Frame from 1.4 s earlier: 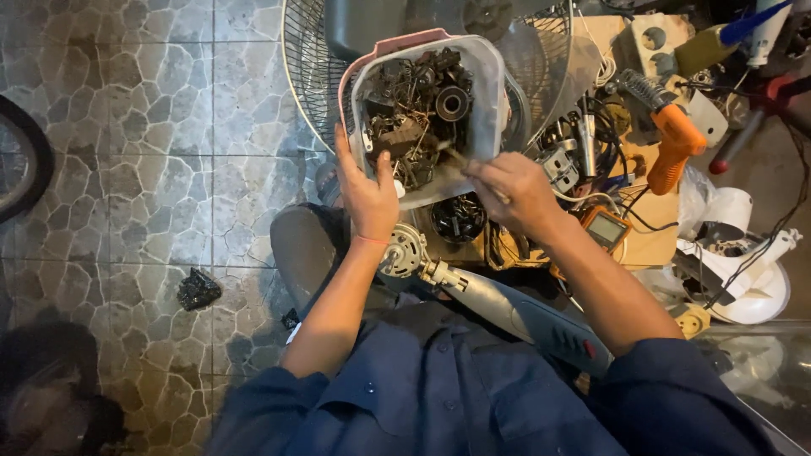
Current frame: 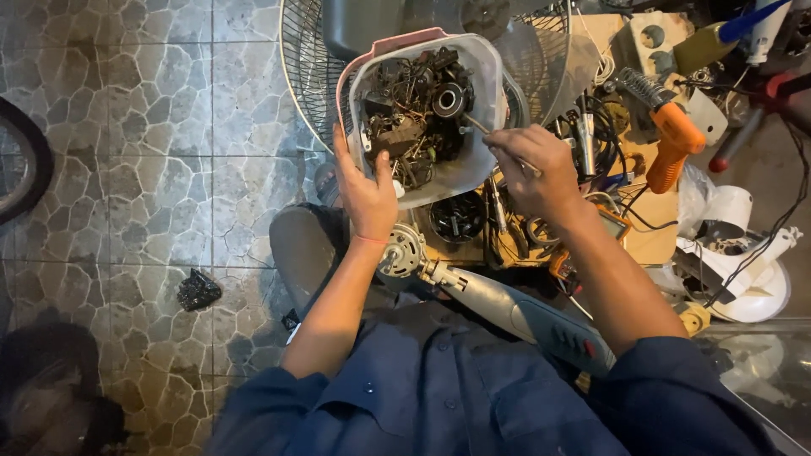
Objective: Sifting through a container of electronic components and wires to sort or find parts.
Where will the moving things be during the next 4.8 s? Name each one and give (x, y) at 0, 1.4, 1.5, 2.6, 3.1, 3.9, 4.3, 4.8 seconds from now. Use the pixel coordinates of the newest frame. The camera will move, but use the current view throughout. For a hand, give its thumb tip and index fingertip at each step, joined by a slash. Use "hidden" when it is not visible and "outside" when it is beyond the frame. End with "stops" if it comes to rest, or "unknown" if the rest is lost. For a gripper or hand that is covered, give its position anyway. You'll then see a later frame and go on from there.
metal tweezers: (499, 143) (487, 176) (491, 177) (503, 148) (467, 165) (466, 164) (486, 163) (462, 159)
round metal ball bearing: (447, 100) (450, 105) (448, 105) (450, 105) (447, 124) (449, 127) (452, 127) (461, 134)
right hand: (495, 146)/(486, 142) (488, 178)/(478, 172) (491, 181)/(480, 172) (509, 154)/(499, 147) (472, 177)/(463, 175) (473, 173)/(465, 168) (497, 167)/(490, 158) (467, 178)/(459, 172)

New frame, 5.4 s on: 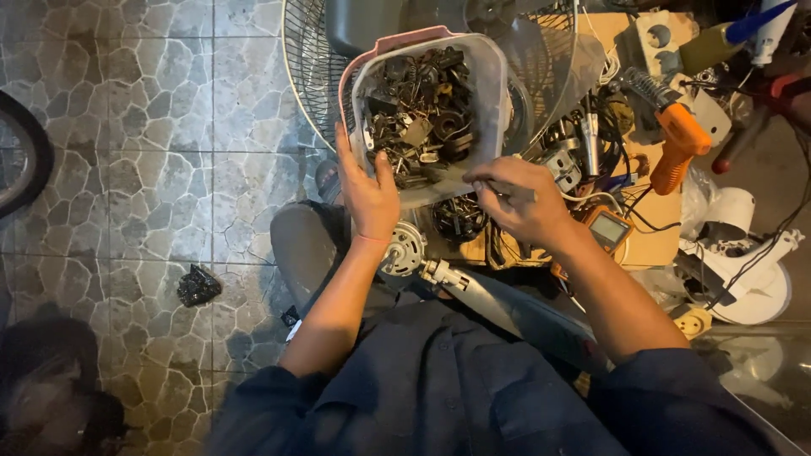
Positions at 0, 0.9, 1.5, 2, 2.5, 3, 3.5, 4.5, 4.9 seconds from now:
metal tweezers: (484, 184) (473, 156) (445, 181) (453, 192) (470, 184) (490, 167) (514, 146) (507, 151) (461, 192)
right hand: (479, 184)/(468, 177) (486, 170)/(475, 161) (453, 194)/(445, 191) (458, 210)/(456, 204) (474, 194)/(463, 190) (489, 175)/(481, 170) (516, 150)/(504, 143) (511, 153)/(495, 151) (470, 208)/(463, 206)

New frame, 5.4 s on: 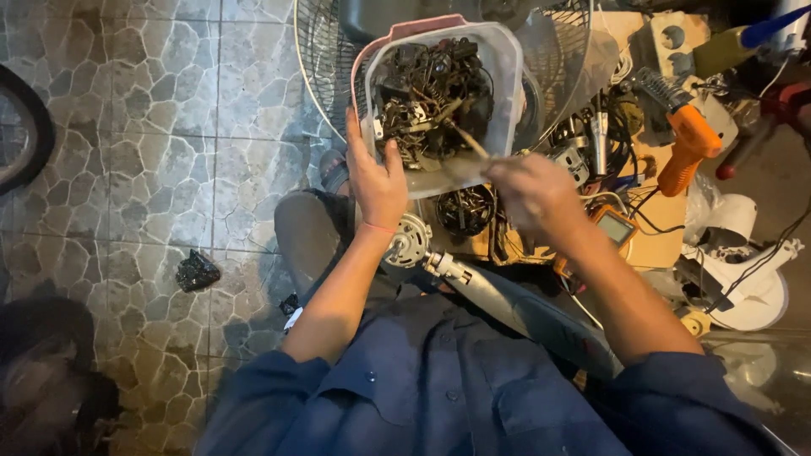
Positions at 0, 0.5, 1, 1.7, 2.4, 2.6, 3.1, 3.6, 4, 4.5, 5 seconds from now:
metal tweezers: (488, 160) (477, 181) (514, 140) (469, 171) (520, 127) (501, 140) (497, 154) (491, 182) (491, 152) (491, 179) (482, 175)
small brown transformer block: hidden hidden (468, 86) (452, 127) (459, 123) (453, 140) (468, 138) (454, 139) (465, 88) (467, 117) (464, 119)
right hand: (499, 178)/(486, 176) (475, 201)/(469, 188) (530, 168)/(510, 154) (475, 179)/(463, 174) (538, 137)/(527, 126) (518, 155)/(510, 144) (497, 179)/(495, 176) (503, 192)/(487, 191) (498, 176)/(488, 173) (500, 187)/(485, 186) (487, 194)/(472, 188)

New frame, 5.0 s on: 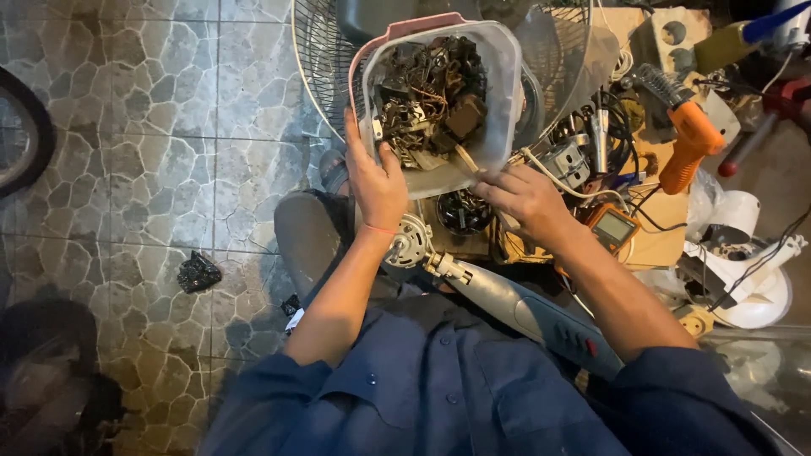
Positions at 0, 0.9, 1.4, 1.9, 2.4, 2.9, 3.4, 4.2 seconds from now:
metal tweezers: (482, 175) (496, 167) (480, 168) (508, 114) (453, 173) (486, 159) (454, 177) (452, 172)
small brown transformer block: (464, 118) (466, 100) (463, 85) (476, 80) (468, 102) stops
right hand: (487, 194)/(472, 187) (510, 169)/(493, 172) (491, 191)/(472, 181) (505, 121)/(501, 112) (460, 182)/(452, 177) (489, 171)/(480, 160) (454, 178)/(445, 169) (460, 189)/(448, 185)

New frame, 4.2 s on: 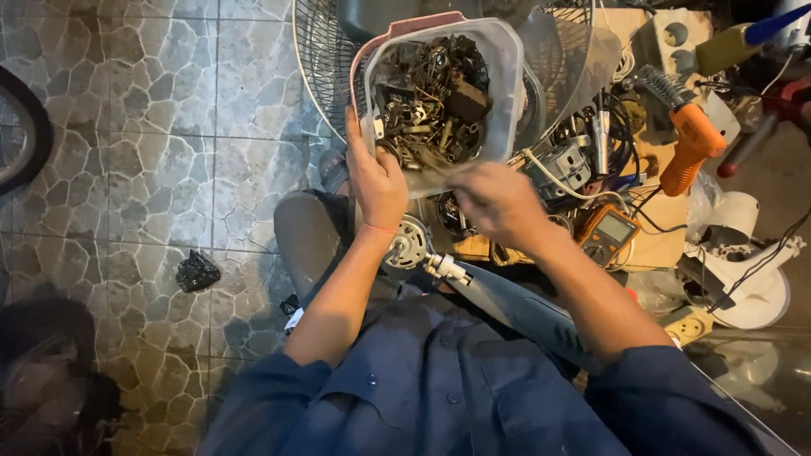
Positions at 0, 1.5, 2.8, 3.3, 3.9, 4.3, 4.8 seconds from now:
metal tweezers: (451, 172) (466, 160) (465, 164) (457, 187) (518, 148) (540, 142) (444, 178)
right hand: (459, 189)/(447, 185) (474, 169)/(462, 164) (470, 172)/(457, 165) (455, 185)/(444, 176) (525, 161)/(518, 150) (555, 151)/(542, 142) (446, 185)/(439, 176)

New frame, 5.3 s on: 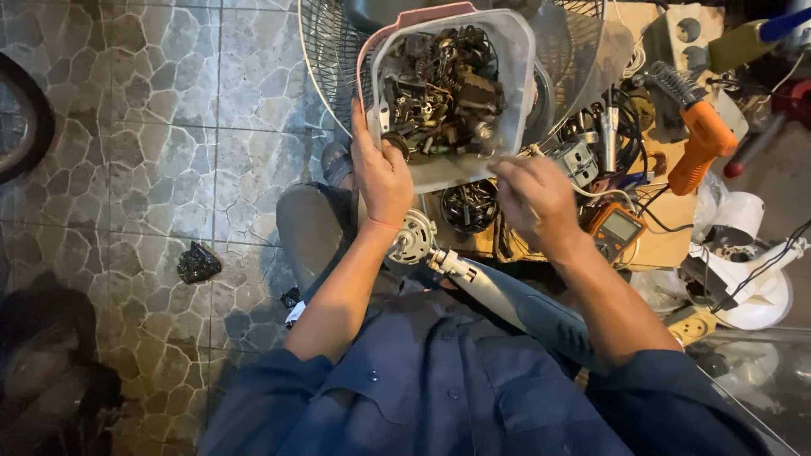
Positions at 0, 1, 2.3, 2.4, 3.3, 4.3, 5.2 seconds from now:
metal tweezers: (507, 177) (476, 159) (499, 165) (461, 175) (513, 145) (488, 157) (470, 176)
right hand: (499, 175)/(492, 165) (479, 169)/(471, 158) (499, 170)/(495, 153) (465, 182)/(455, 175) (518, 162)/(516, 146) (494, 168)/(484, 160) (472, 182)/(460, 174)

